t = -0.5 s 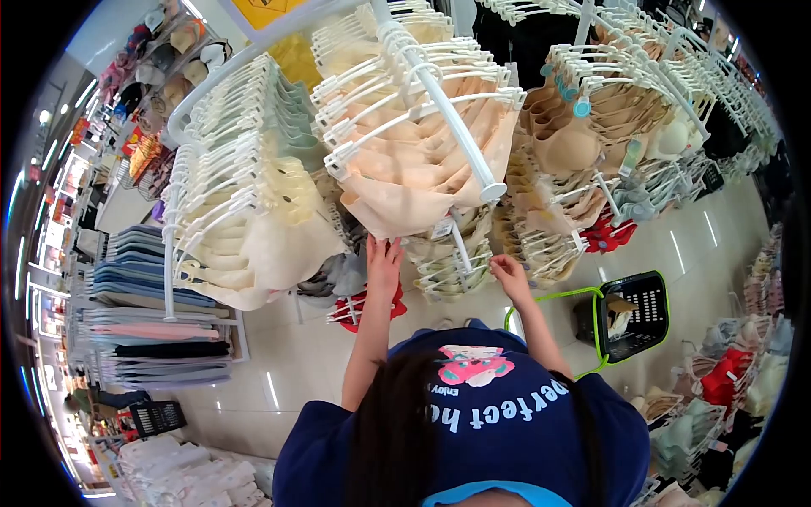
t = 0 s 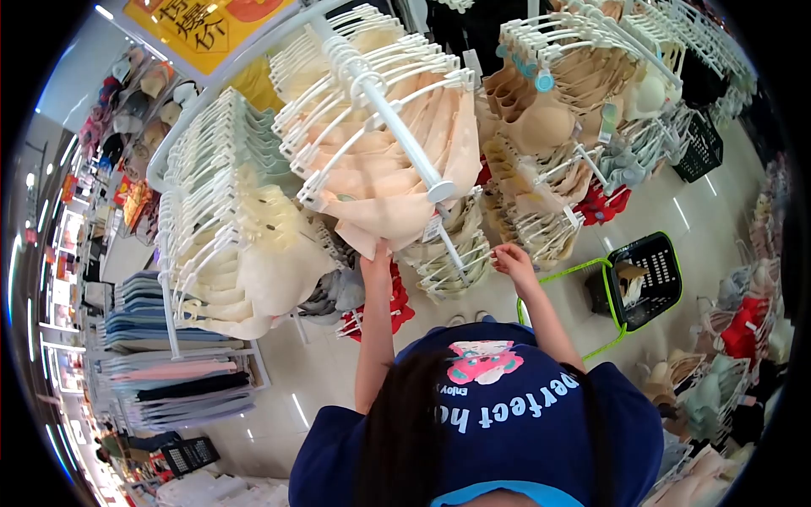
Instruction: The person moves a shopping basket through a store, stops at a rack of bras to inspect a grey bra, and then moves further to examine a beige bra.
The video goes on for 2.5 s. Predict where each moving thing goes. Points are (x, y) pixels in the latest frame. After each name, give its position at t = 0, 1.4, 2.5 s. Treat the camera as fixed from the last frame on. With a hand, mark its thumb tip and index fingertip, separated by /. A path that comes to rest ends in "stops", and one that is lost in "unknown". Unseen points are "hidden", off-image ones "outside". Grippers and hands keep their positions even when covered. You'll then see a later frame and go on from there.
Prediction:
beige bra on a white hanger: (398, 215) (416, 225) (413, 219)
left hand: (380, 240)/(378, 231) (381, 262)/(402, 251) (397, 262)/(408, 246)
right hand: (498, 252)/(494, 251) (484, 215)/(468, 220) (485, 289)/(486, 274)

